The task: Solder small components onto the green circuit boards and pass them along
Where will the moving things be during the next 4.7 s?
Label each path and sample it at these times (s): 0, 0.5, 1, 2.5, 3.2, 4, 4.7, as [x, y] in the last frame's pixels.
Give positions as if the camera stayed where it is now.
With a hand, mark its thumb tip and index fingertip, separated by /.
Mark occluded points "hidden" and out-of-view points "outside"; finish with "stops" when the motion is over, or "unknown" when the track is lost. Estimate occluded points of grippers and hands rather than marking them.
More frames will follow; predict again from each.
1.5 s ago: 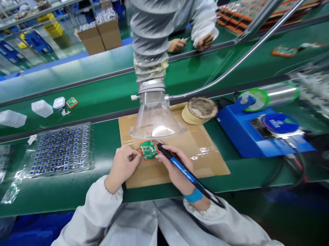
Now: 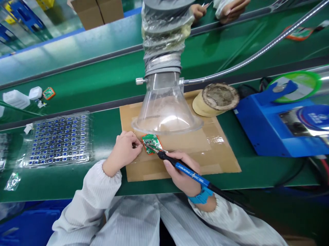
blue and black soldering iron: [184, 168] [189, 170] [191, 170] [232, 129] stops
green circuit board in orange shell: [152, 143] [151, 144] [151, 144] [79, 86] stops
left hand: [140, 145]/[139, 150] [140, 145]/[139, 150] [139, 148]/[139, 150] [114, 140]/[114, 137] [193, 233]/[207, 219] outside [176, 233]/[183, 232]
right hand: [164, 159]/[166, 157] [169, 160]/[170, 158] [171, 160]/[172, 157] [217, 126]/[208, 124] [59, 121]/[64, 125] unknown

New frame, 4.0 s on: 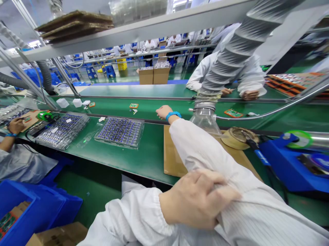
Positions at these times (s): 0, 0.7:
left hand: [224, 213]/[239, 195] [211, 193]/[219, 185]

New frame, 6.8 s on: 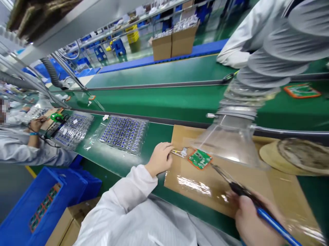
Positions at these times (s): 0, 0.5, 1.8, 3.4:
blue and black soldering iron: [260, 210] [210, 182] [234, 189] [248, 192]
green circuit board in orange shell: [199, 159] [198, 158] [211, 163] [213, 166]
left hand: [169, 155]/[175, 149] [127, 139]/[128, 139] [210, 177]/[204, 179] [205, 169]/[205, 173]
right hand: [233, 191]/[240, 189] [199, 172]/[201, 163] [211, 174]/[217, 166] [222, 172]/[229, 168]

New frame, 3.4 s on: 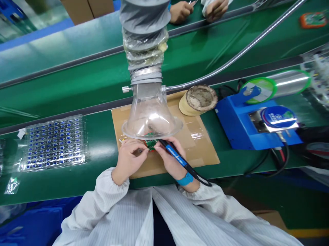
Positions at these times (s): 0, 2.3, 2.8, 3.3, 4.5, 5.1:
blue and black soldering iron: [175, 154] [184, 165] [192, 162] [195, 162] [189, 161] [166, 162]
green circuit board in orange shell: [151, 143] hidden hidden [153, 133] [58, 77] [58, 77]
green circuit board in orange shell: [191, 46] [191, 46] [191, 46] [191, 46] [82, 86] [139, 139]
right hand: [157, 146]/[161, 139] [168, 158]/[169, 155] [175, 156]/[175, 153] [178, 154]/[178, 151] [176, 154]/[174, 153] [154, 155]/[154, 143]

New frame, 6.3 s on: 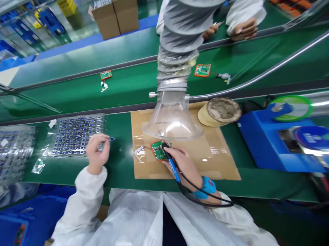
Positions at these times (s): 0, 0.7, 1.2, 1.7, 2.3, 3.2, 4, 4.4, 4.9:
blue and black soldering iron: [173, 168] [185, 163] [186, 162] [205, 171] [195, 175] [198, 176] [227, 170] [227, 172] [224, 169]
green circuit board in orange shell: [159, 150] [165, 145] [166, 145] [167, 147] [167, 147] [167, 145] [136, 106] [94, 94] [94, 94]
green circuit board in orange shell: [203, 70] [203, 70] [203, 70] [203, 70] [203, 70] [203, 70] [203, 70] [133, 78] [151, 131]
small blue component: [111, 139] [160, 154] [162, 153] hidden hidden hidden hidden hidden hidden
left hand: [108, 140]/[107, 142] [161, 153]/[158, 154] [163, 155]/[161, 157] [153, 148]/[153, 152] [153, 149]/[154, 154] [153, 149]/[153, 154] [121, 107]/[120, 108] [141, 91]/[139, 89] [140, 146]/[143, 145]
right hand: [164, 159]/[161, 149] [165, 155]/[171, 145] [164, 153]/[169, 147] [186, 162]/[186, 158] [176, 165]/[179, 163] [179, 166]/[182, 164] [206, 158]/[207, 158] [205, 158]/[206, 159] [203, 157]/[204, 157]

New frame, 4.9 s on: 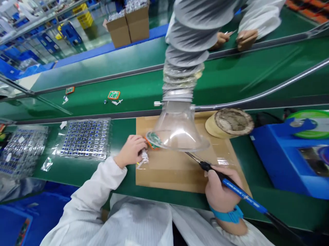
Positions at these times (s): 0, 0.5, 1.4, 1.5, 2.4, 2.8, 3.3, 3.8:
blue and black soldering iron: [231, 186] [178, 178] [194, 178] [192, 175] [191, 175] [207, 186] [201, 187] [199, 188]
green circuit board in orange shell: [154, 139] [163, 154] [166, 156] [166, 155] [169, 156] stops
left hand: [143, 153]/[145, 152] [96, 131]/[98, 126] [167, 164]/[163, 167] [168, 166]/[166, 170] [162, 159]/[161, 162] [157, 155]/[158, 161] stops
right hand: [208, 170]/[210, 170] [167, 167]/[168, 158] [174, 166]/[179, 157] [170, 165]/[177, 155] [171, 163]/[176, 156] [188, 175]/[189, 171] [182, 174]/[183, 172] [181, 174]/[182, 173]

